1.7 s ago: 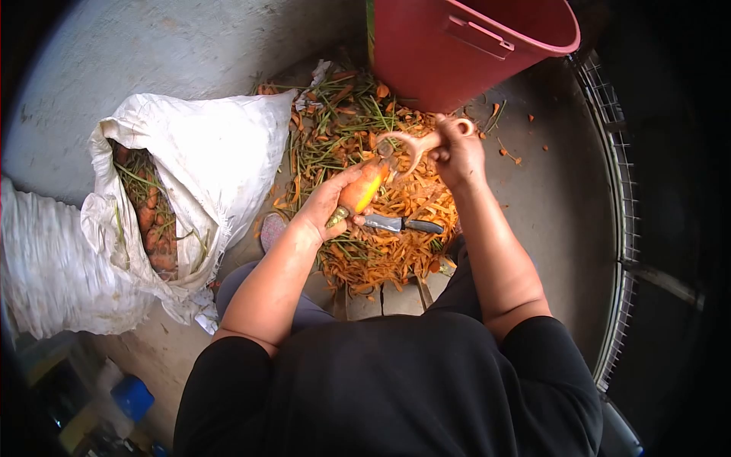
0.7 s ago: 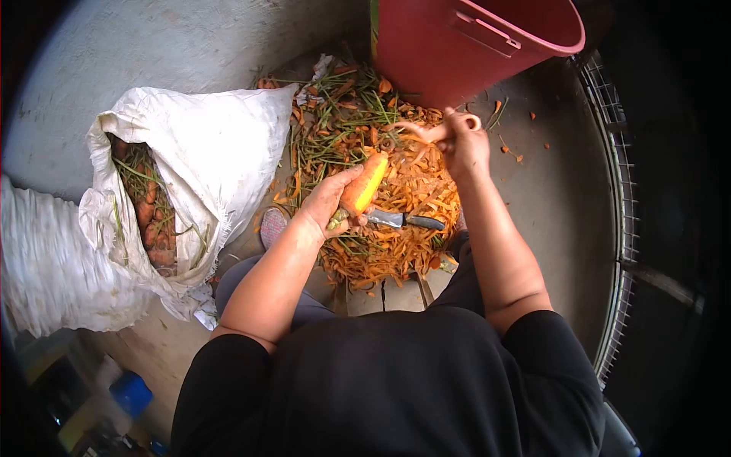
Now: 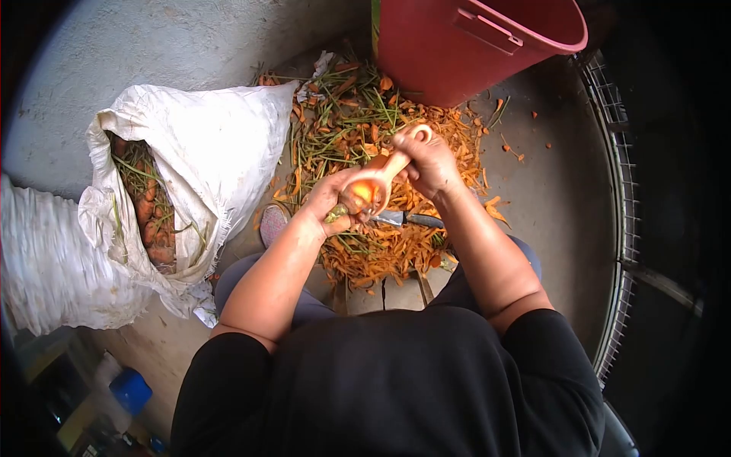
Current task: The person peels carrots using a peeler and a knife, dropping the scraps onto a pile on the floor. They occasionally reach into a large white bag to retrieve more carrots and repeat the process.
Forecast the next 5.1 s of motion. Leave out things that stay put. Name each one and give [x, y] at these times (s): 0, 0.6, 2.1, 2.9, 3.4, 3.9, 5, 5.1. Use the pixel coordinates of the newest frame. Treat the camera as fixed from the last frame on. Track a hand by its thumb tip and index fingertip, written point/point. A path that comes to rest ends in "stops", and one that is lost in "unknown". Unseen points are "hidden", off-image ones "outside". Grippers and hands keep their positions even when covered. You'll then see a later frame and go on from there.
pink Y-shaped peeler: [387, 171] [418, 140] [409, 143] [377, 174] [382, 165] [406, 140] [392, 152] [369, 178]
left hand: [356, 167]/[374, 176] [360, 171]/[379, 176] [348, 163]/[372, 168] [349, 160]/[370, 167] [350, 165]/[368, 173] [351, 167]/[371, 171] [346, 162]/[361, 168] [347, 157]/[366, 164]
right hand: [400, 136]/[404, 138] [429, 112]/[433, 120] [422, 114]/[424, 121] [385, 136]/[388, 138] [390, 129]/[394, 131] [422, 105]/[422, 113] [400, 118]/[403, 125] [380, 136]/[384, 142]

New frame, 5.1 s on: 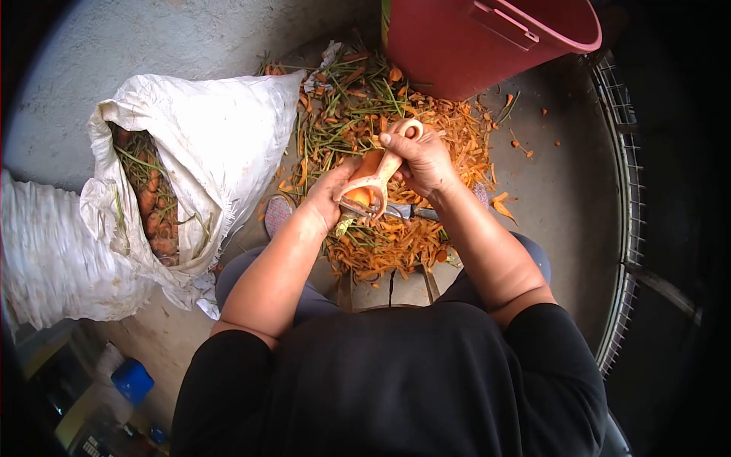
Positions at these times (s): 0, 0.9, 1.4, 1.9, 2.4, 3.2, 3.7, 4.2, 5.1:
short thick carrot: [361, 185] [364, 185] [372, 186] [369, 188] [354, 174] [360, 169] [379, 178] [385, 170] [379, 168]
pink Y-shaped peeler: [383, 173] [415, 138] [428, 126] [432, 125] [427, 141] [435, 144] stops
black-handled knife: [410, 211] [410, 211] [410, 211] [410, 211] [410, 211] [396, 202] [412, 155] [402, 149] [406, 141]
left hand: [357, 149]/[376, 157] [362, 158]/[378, 160] [369, 164]/[383, 164] [364, 161]/[382, 175] [351, 151]/[365, 162] [379, 193]/[372, 161] [386, 199]/[381, 176] [380, 184]/[375, 160] [390, 192]/[391, 168]
right hand: [392, 128]/[396, 135] [426, 105]/[428, 112] [441, 98]/[443, 107] [446, 96]/[449, 105] [443, 136]/[439, 148] [387, 206]/[405, 202] [395, 178]/[408, 160] [381, 174]/[404, 173] [381, 173]/[411, 154]

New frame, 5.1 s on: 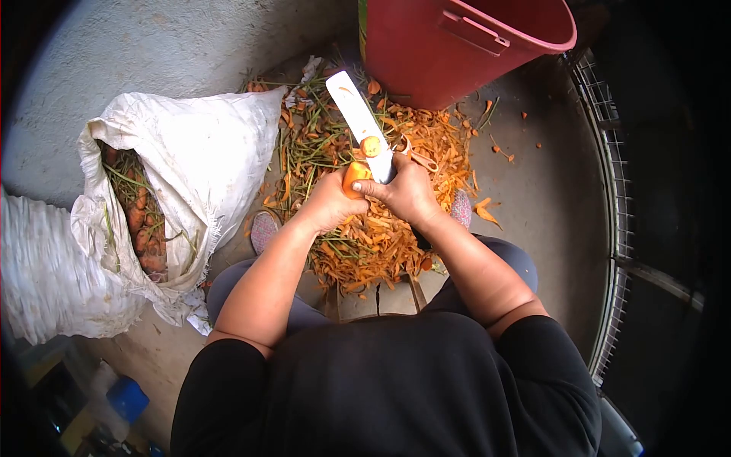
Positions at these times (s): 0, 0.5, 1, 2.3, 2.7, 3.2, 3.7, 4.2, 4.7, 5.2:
short thick carrot: [355, 181] [359, 183] [338, 190] [351, 181] [352, 191] [355, 187] [348, 177] [344, 110] hidden hidden
black-handled knife: [376, 154] [389, 189] [360, 169] [370, 162] [365, 165] [365, 166] [369, 172] [399, 193] [393, 187] [383, 206]
left hand: [366, 204]/[367, 181] [375, 206]/[370, 182] [332, 151]/[351, 158] [367, 196]/[361, 171] [362, 208]/[355, 191] [365, 207]/[357, 188] [355, 186]/[339, 178] [364, 112]/[355, 113] [158, 162]/[133, 164] [147, 223]/[151, 225]
right hand: [356, 186]/[386, 166] [385, 148]/[380, 185] [347, 213]/[376, 177] [365, 185]/[371, 177] [356, 206]/[379, 179] [364, 190]/[378, 181] [354, 175]/[375, 189] [399, 163]/[396, 199] [384, 204]/[406, 200] [378, 222]/[388, 203]

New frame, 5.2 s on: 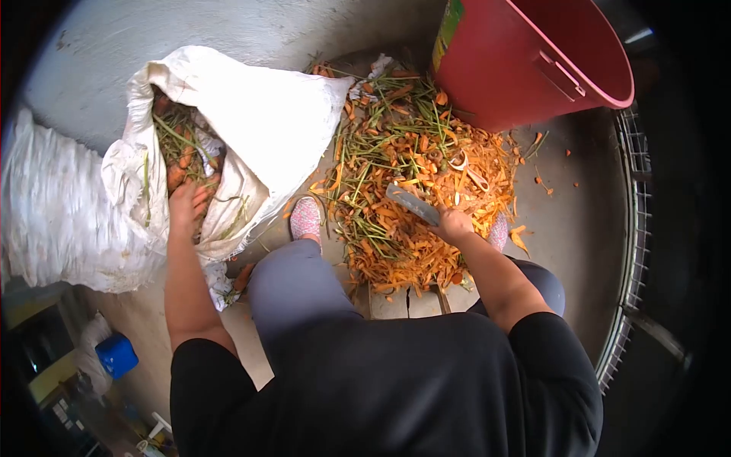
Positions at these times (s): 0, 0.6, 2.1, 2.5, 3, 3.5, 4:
long carrot: hidden hidden [428, 158] [438, 175] [438, 190] [437, 200] [441, 194]
pink Y-shaped peeler: [468, 170] [467, 173] [497, 155] [521, 142] [508, 148] [461, 188] [502, 162]
left hand: [193, 183]/[196, 185] [183, 224]/[175, 218] [407, 148]/[428, 159] [422, 166]/[438, 170] [428, 175]/[441, 186] [437, 179]/[451, 188] [434, 176]/[451, 188]
right hand: [432, 230]/[443, 213] [468, 188]/[477, 179] [519, 139]/[515, 144] [536, 132]/[542, 136] [523, 129]/[529, 136] [472, 162]/[476, 168] [521, 144]/[524, 155]

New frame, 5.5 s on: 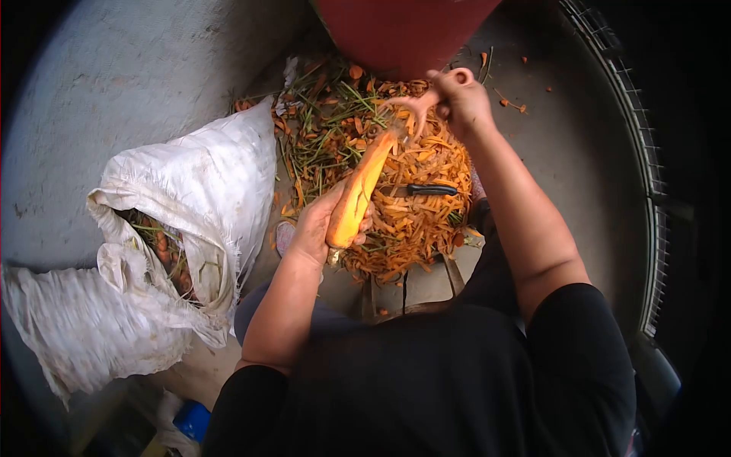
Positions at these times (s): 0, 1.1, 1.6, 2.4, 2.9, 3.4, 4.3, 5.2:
long carrot: [361, 186] [347, 184] [350, 189] [353, 196] [347, 198] [346, 193] [349, 193] [358, 193]
pink Y-shaped peeler: [427, 99] [408, 103] [440, 83] [398, 115] [344, 206] [375, 138] [347, 193] [414, 96]
left hand: [339, 182]/[366, 185] [330, 181]/[353, 182] [332, 182]/[356, 206] [337, 188]/[363, 188] [336, 183]/[361, 186] [335, 184]/[361, 178] [331, 184]/[356, 186] [340, 189]/[365, 194]
right hand: [430, 72]/[441, 79] [414, 69]/[431, 78] [447, 60]/[458, 69] [409, 76]/[417, 85] [335, 181]/[354, 173] [377, 99]/[397, 101] [347, 157]/[364, 157] [421, 72]/[436, 75]

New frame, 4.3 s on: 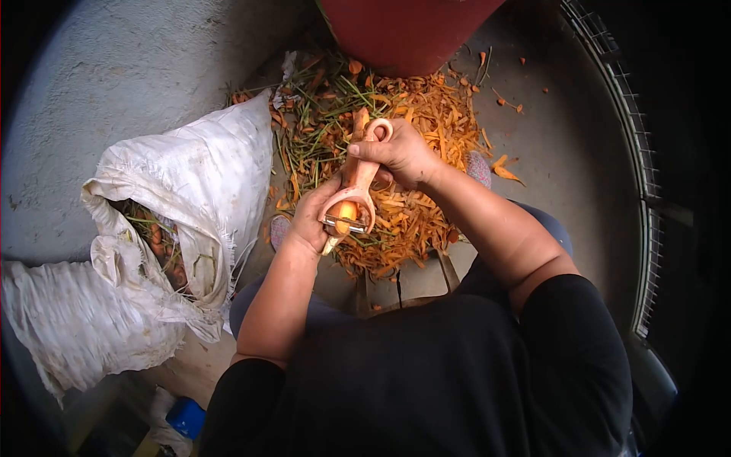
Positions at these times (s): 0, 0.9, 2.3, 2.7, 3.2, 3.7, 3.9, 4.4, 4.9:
long carrot: [349, 185] [359, 185] [343, 174] [349, 180] [350, 176] [344, 180] [329, 177] [304, 177] [305, 191]
pink Y-shaped peeler: [362, 178] [421, 90] [424, 82] [346, 177] [428, 78] [426, 94] [403, 132] [396, 150] [396, 150]
black-handled knife: [400, 185] [400, 185] [400, 185] [400, 185] [400, 185] [400, 185] [400, 185] [391, 187] [383, 204]
left hand: [332, 176]/[356, 178] [341, 181]/[366, 186] [329, 169]/[353, 173] [332, 173]/[353, 176] [333, 171]/[358, 180] [329, 177]/[347, 175] [319, 178]/[337, 178] [311, 186]/[319, 175] [316, 203]/[317, 179]
right hand: [350, 148]/[367, 150] [424, 68]/[439, 72] [440, 56]/[450, 67] [341, 149]/[357, 153] [448, 53]/[459, 62] [439, 80]/[445, 92] [409, 168]/[418, 163] [417, 193]/[415, 178] [392, 204]/[402, 187]

